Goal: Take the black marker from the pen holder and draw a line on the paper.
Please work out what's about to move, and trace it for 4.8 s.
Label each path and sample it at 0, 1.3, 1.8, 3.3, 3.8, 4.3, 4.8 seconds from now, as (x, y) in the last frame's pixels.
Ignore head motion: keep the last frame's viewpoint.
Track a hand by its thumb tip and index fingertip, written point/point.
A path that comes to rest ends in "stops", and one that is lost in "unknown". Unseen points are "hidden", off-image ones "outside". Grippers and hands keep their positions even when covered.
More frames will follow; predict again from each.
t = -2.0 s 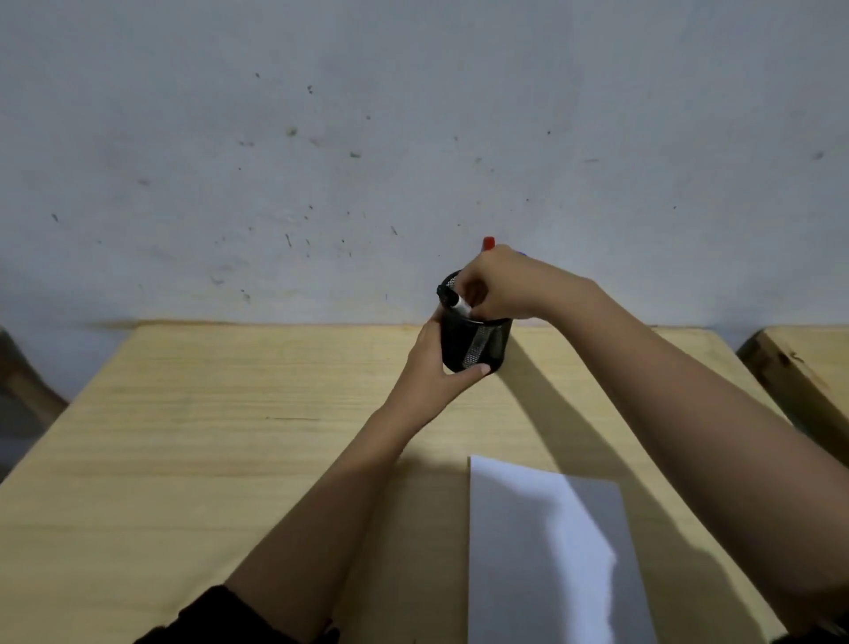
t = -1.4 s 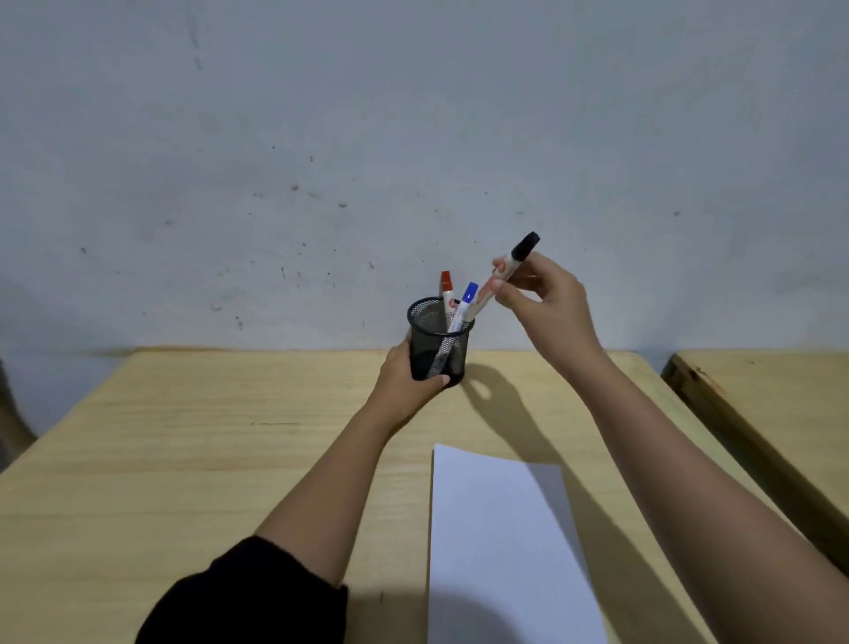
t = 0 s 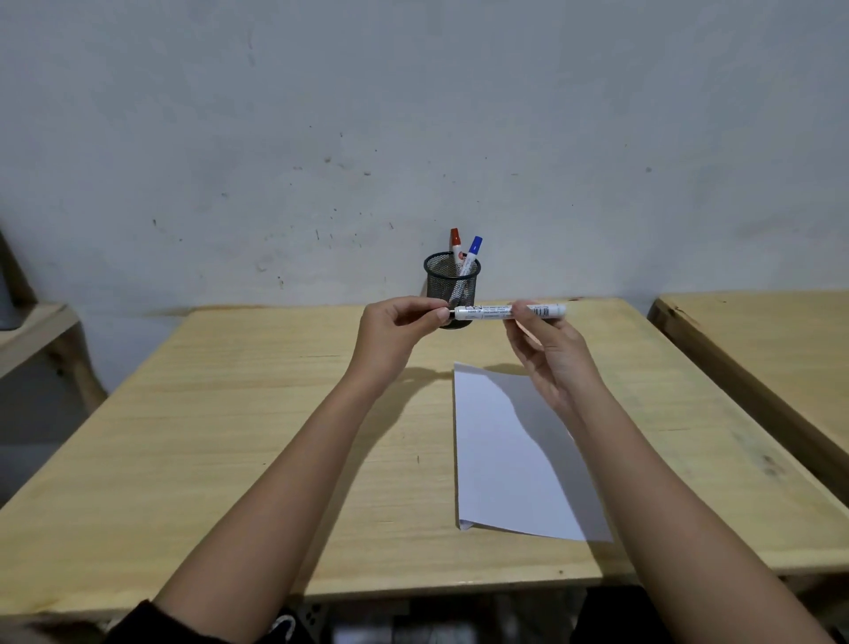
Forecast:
black marker: (508, 312) (515, 332) (536, 334) (531, 333) (521, 344) (535, 339) (506, 326)
black marker cap: (444, 313) (376, 366) stops
white paper: (523, 451) (523, 451) (522, 453) (501, 435) (501, 437) (513, 431) (507, 430)
left hand: (441, 315)/(443, 306) (391, 353)/(374, 335) (478, 415)/(460, 394) (447, 387)/(455, 379) (445, 385)/(447, 396) (458, 417)/(451, 380) (469, 425)/(460, 383)
right hand: (514, 307)/(519, 304) (528, 310)/(531, 322) (551, 312)/(552, 324) (547, 313)/(547, 321) (536, 324)/(538, 333) (552, 321)/(550, 332) (484, 318)/(487, 324)

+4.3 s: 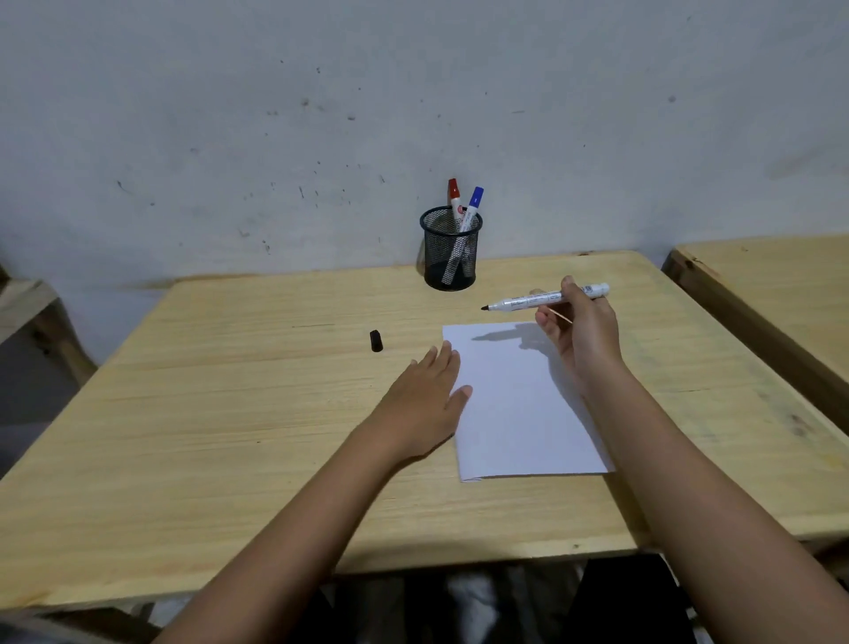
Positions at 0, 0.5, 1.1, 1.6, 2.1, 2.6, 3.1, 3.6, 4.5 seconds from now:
black marker: (545, 299) (514, 286) (495, 289) (488, 289) (498, 288) (520, 285) (507, 285) (499, 285) (491, 279)
black marker cap: (375, 341) (375, 341) (375, 341) (375, 341) (375, 341) (395, 323) (416, 303) (433, 296) (431, 292)
left hand: (463, 385)/(454, 346) (474, 393)/(464, 348) (482, 401)/(466, 344) (481, 402)/(465, 345) (480, 401)/(466, 344) (438, 339)/(434, 314) (413, 298)/(416, 299) (426, 291)/(427, 287) (430, 288)/(430, 282)
right hand: (563, 277)/(561, 290) (488, 278)/(491, 284) (465, 296)/(469, 301) (459, 301)/(465, 302) (467, 295)/(473, 295) (486, 277)/(489, 282) (472, 280)/(479, 282) (461, 283)/(468, 283) (450, 288)/(457, 282)

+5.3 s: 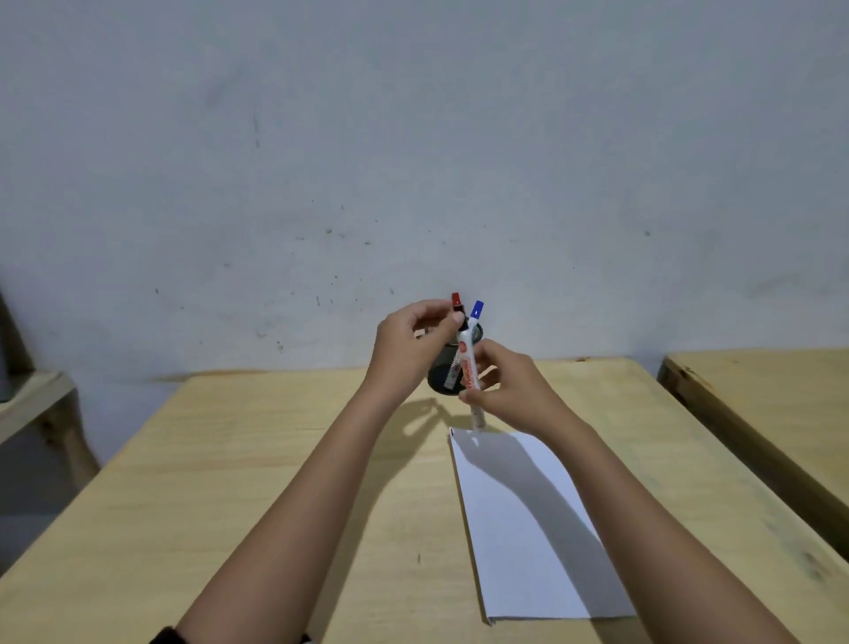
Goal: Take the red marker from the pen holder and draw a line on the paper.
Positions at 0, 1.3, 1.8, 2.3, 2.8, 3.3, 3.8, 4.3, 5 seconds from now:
black marker: (468, 365) (441, 331) stops
black marker cap: (460, 319) (442, 301) stops
red marker: (458, 305) (458, 305) (454, 319) (490, 271) (508, 422) (497, 393) (537, 373) (544, 361) (551, 381)
red marker cap: (456, 300) (456, 300) (454, 300) (503, 237) (474, 382) (447, 381) (471, 392) (442, 395) (403, 436)
left hand: (460, 314)/(460, 305) (465, 368)/(446, 339) (467, 368)/(447, 338) (446, 368)/(439, 362) (474, 360)/(479, 367) (438, 370)/(441, 371) (475, 397)/(474, 378) (434, 395)/(438, 391) (422, 434)/(406, 417)
right hand: (461, 393)/(462, 368) (467, 305)/(466, 294) (454, 301)/(461, 302) (499, 246)/(501, 238) (476, 389)/(468, 370) (504, 403)/(500, 395) (523, 374)/(533, 371) (535, 358)/(540, 356) (518, 384)/(538, 378)

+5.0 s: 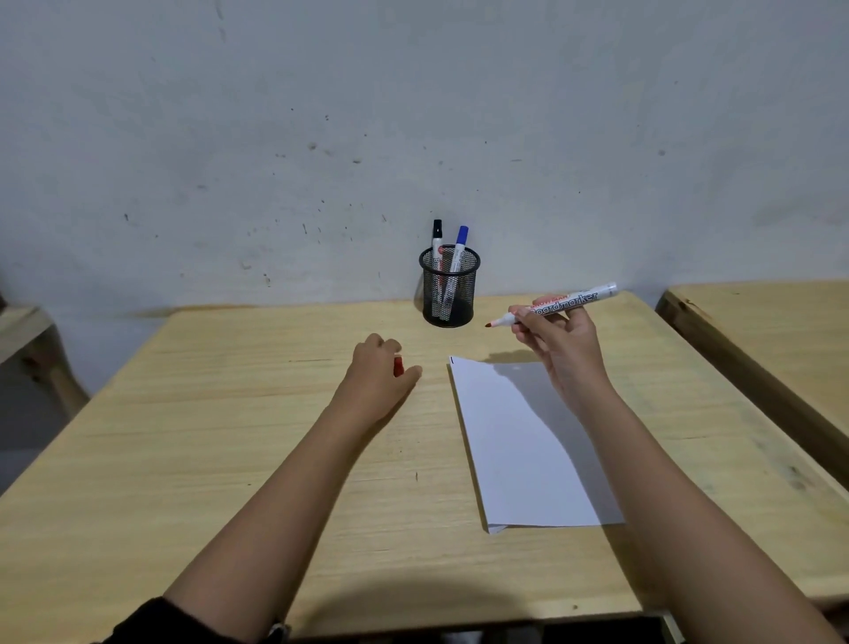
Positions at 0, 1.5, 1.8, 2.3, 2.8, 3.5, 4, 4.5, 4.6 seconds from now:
red marker: (553, 305) (499, 326) (498, 327) (498, 325) (535, 313) (556, 322) (541, 322) stops
red marker cap: (398, 365) (399, 367) (399, 367) (399, 367) (399, 367) (400, 361) (465, 339) (473, 334) (474, 332)
left hand: (417, 363)/(401, 348) (475, 414)/(476, 385) (476, 414)/(477, 385) (476, 413)/(477, 385) (485, 412)/(484, 391) (413, 362)/(416, 362) (463, 338)/(463, 329) (468, 330)/(472, 327) (467, 327)/(471, 324)
right hand: (518, 309)/(539, 302) (457, 333)/(473, 334) (456, 335)/(471, 332) (457, 341)/(472, 338) (495, 312)/(496, 312) (513, 318)/(514, 321) (493, 318)/(496, 319) (488, 326)/(501, 320) (487, 324)/(500, 319)

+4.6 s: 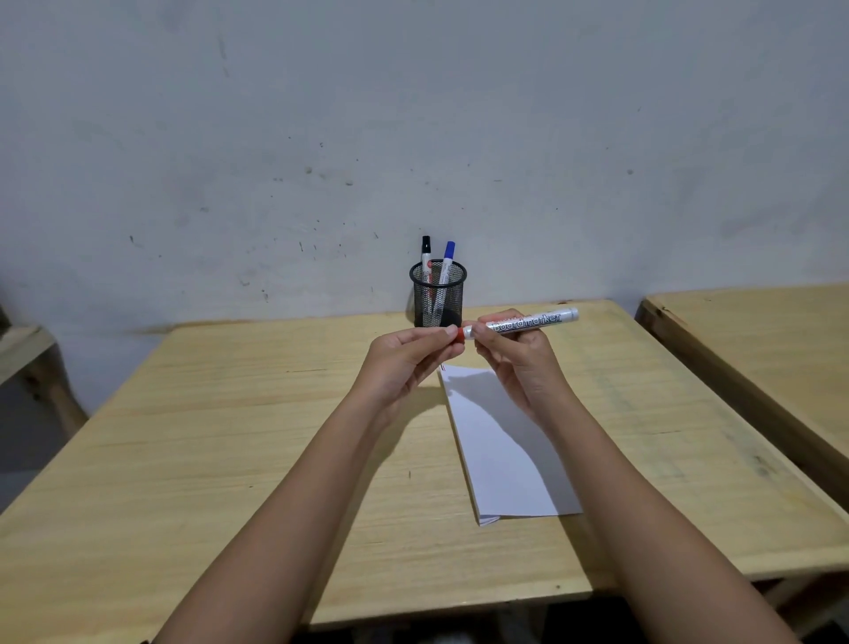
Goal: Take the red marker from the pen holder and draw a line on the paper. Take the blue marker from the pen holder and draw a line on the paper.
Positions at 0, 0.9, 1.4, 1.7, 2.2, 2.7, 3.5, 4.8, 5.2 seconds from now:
red marker: (517, 324) (467, 311) (495, 229) (473, 245) (448, 271) stops
red marker cap: (458, 335) (436, 262) (517, 193) (484, 211) (443, 240) stops
blue marker: (443, 284) (443, 284) (443, 284) (443, 284) (443, 279) (449, 252) (477, 295) (506, 293) (535, 299)
blue marker cap: (450, 250) (450, 250) (450, 250) (450, 250) (448, 250) (453, 222) (464, 279) (447, 295) (387, 343)
left hand: (454, 332)/(457, 329) (447, 276)/(444, 257) (442, 305)/(424, 286) (459, 307)/(432, 272) (454, 310)/(429, 278) (456, 309)/(430, 278) (457, 265)/(466, 275) (436, 290)/(445, 293) (394, 346)/(395, 352)
right hand: (472, 329)/(483, 324) (477, 343)/(475, 320) (476, 241)/(491, 228) (462, 247)/(468, 249) (447, 272)/(456, 263) (444, 232)/(451, 228) (468, 295)/(459, 272) (498, 289)/(499, 282) (529, 287)/(533, 290)

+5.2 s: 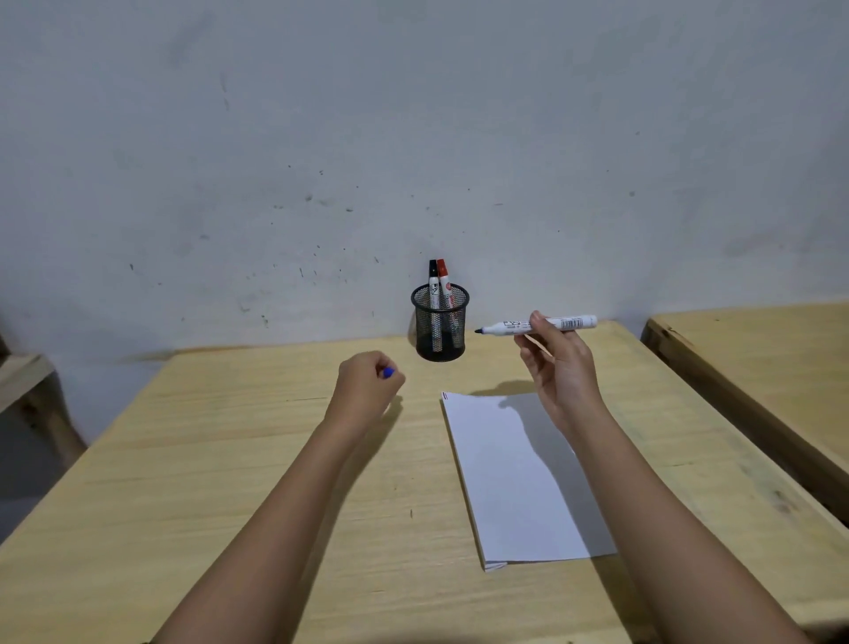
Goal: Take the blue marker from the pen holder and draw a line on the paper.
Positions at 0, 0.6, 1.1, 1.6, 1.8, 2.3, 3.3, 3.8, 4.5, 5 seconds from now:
blue marker: (537, 327) (533, 345) (502, 363) (491, 365) (491, 364) (493, 365) (543, 344) (514, 341) (471, 310) (453, 316)
blue marker cap: (387, 372) (392, 386) (396, 398) (396, 398) (396, 398) (396, 398) (428, 387) (448, 357) (410, 314) (443, 268)
left hand: (394, 374)/(395, 380) (423, 379)/(412, 362) (462, 430)/(451, 397) (460, 431)/(454, 401) (460, 431)/(451, 400) (460, 430)/(455, 400) (427, 383)/(429, 384) (444, 356)/(442, 351) (414, 315)/(413, 306) (446, 269)/(445, 258)
right hand: (531, 315)/(535, 318) (493, 348)/(503, 344) (470, 362)/(476, 365) (461, 365)/(469, 367) (461, 365)/(469, 365) (464, 371)/(470, 371) (515, 332)/(511, 336) (483, 333)/(479, 340) (490, 314)/(496, 311) (456, 351)/(451, 327)

